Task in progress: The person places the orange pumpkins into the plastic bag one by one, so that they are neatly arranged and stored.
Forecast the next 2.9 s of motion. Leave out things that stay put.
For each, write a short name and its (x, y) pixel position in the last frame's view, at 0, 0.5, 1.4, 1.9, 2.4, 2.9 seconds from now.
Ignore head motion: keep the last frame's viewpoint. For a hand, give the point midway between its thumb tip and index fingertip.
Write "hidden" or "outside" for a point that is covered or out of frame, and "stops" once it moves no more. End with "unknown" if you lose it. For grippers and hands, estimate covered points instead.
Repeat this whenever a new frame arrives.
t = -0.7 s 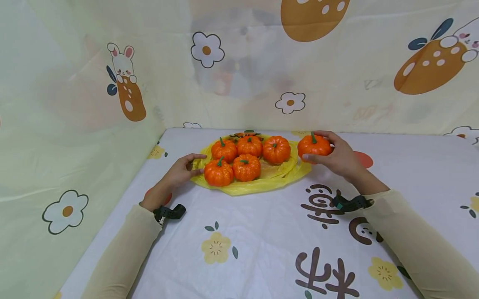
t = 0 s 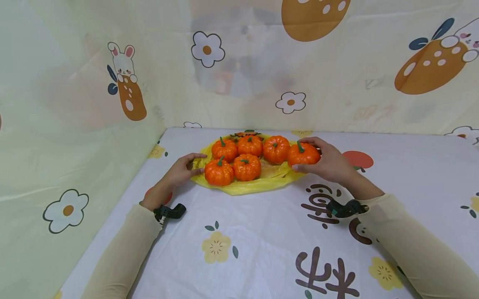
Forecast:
small orange pumpkin: (303, 155) (290, 163) (279, 170) (276, 171) stops
right hand: (302, 154) (291, 161) (282, 169) stops

